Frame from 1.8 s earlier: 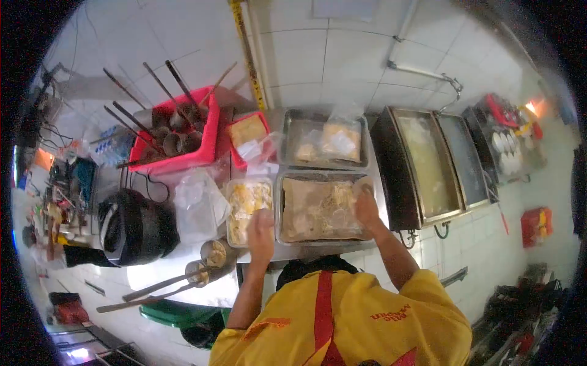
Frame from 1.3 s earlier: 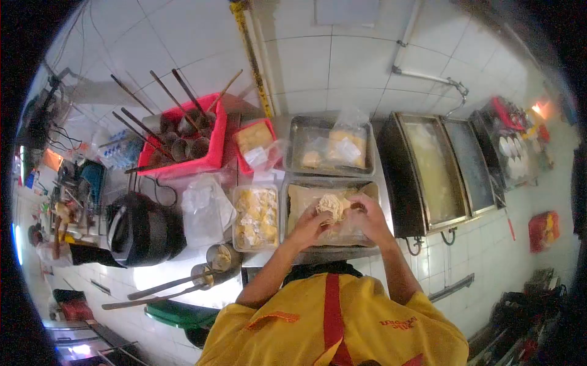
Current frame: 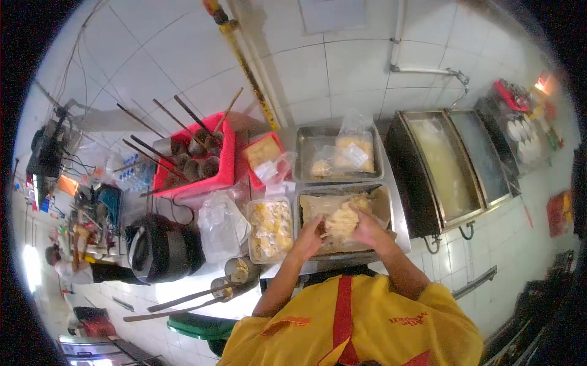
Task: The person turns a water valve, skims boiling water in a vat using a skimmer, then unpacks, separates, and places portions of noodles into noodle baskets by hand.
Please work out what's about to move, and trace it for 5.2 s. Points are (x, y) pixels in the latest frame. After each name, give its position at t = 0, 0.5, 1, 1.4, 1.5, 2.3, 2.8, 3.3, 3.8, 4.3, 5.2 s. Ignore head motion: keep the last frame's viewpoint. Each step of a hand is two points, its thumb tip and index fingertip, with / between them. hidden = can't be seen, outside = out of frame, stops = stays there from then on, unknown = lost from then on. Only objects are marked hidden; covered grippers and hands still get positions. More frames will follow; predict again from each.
bundle of raw yellow noodles: (341, 222) (351, 231) (346, 223) (334, 218) (335, 217) (334, 216) (329, 220) (341, 225) (337, 226) (333, 218) (333, 229)
left hand: (318, 217)/(328, 215) (328, 220)/(335, 222) (321, 213)/(332, 211) (321, 215)/(326, 205) (324, 217)/(327, 204) (313, 208)/(316, 208) (314, 204)/(320, 202) (325, 217)/(332, 218) (314, 211)/(324, 209) (302, 202)/(308, 198) (329, 210)/(329, 206)
right hand: (350, 206)/(340, 208) (350, 209)/(344, 211) (356, 202)/(352, 203) (346, 213)/(344, 205) (340, 222)/(337, 212) (351, 225)/(350, 217) (336, 232)/(333, 219) (341, 212)/(340, 214) (347, 220)/(341, 214) (354, 231)/(353, 226) (341, 233)/(337, 216)

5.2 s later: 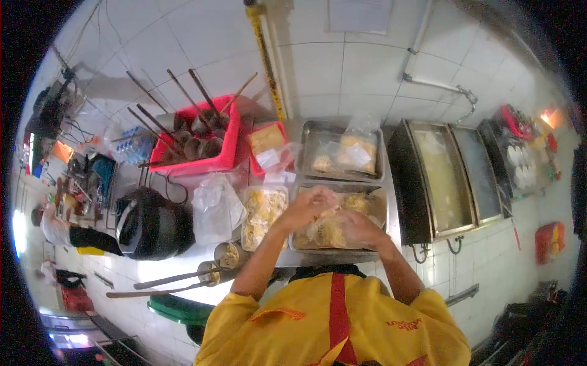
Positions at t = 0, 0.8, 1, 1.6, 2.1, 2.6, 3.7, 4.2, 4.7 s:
bundle of raw yellow noodles: (329, 224) (333, 223) (329, 228) (328, 228) (332, 220) (336, 217) (333, 220) (347, 213) (332, 223)
left hand: (333, 203)/(333, 199) (315, 211)/(321, 210) (317, 209)/(321, 208) (316, 208)/(318, 211) (305, 200)/(313, 201) (337, 223)/(340, 209) (317, 209)/(321, 202) (325, 233)/(327, 227) (324, 206)/(324, 204)
right hand: (339, 228)/(336, 211) (351, 199)/(337, 203) (347, 209)/(332, 215) (342, 218)/(335, 218) (356, 198)/(350, 196) (338, 207)/(330, 190) (348, 209)/(346, 206) (371, 191)/(362, 189) (340, 192)/(334, 193)

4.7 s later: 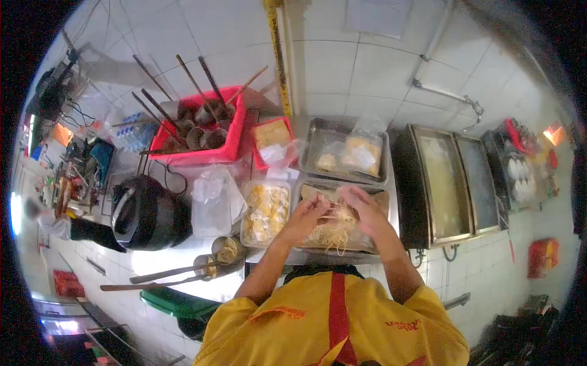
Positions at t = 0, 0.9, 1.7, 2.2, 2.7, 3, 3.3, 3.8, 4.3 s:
left hand: (330, 206)/(331, 204) (314, 204)/(322, 202) (308, 204)/(312, 203) (326, 208)/(327, 205) (310, 195)/(311, 199) (330, 194)/(332, 194) (310, 185)/(314, 187) (292, 189)/(296, 186) (329, 219)/(333, 208)
right hand: (347, 193)/(341, 193) (346, 212)/(348, 216) (335, 226)/(337, 219) (342, 210)/(337, 212) (341, 227)/(343, 222) (343, 196)/(333, 190) (351, 196)/(344, 197) (343, 223)/(345, 216) (344, 200)/(339, 202)

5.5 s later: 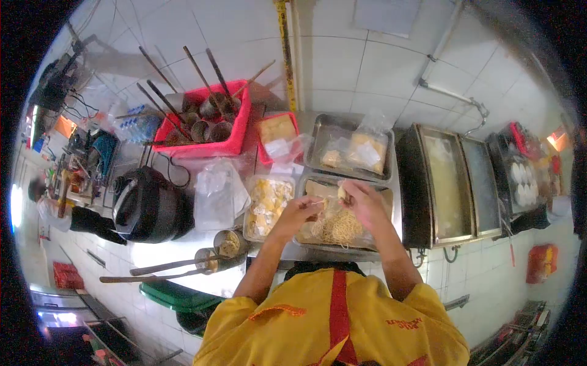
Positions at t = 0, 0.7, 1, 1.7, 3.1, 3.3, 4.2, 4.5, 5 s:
left hand: (320, 206)/(323, 204) (319, 200)/(320, 202) (313, 195)/(316, 198) (315, 186)/(313, 183) (328, 207)/(333, 209) (321, 206)/(326, 209) (324, 219)/(326, 214) (327, 220)/(327, 214) (319, 213)/(321, 211)
right hand: (351, 184)/(343, 184) (341, 190)/(337, 189) (346, 187)/(341, 185) (355, 209)/(352, 200) (364, 204)/(342, 209) (368, 204)/(343, 206) (364, 188)/(352, 188) (338, 213)/(339, 210) (340, 226)/(346, 219)

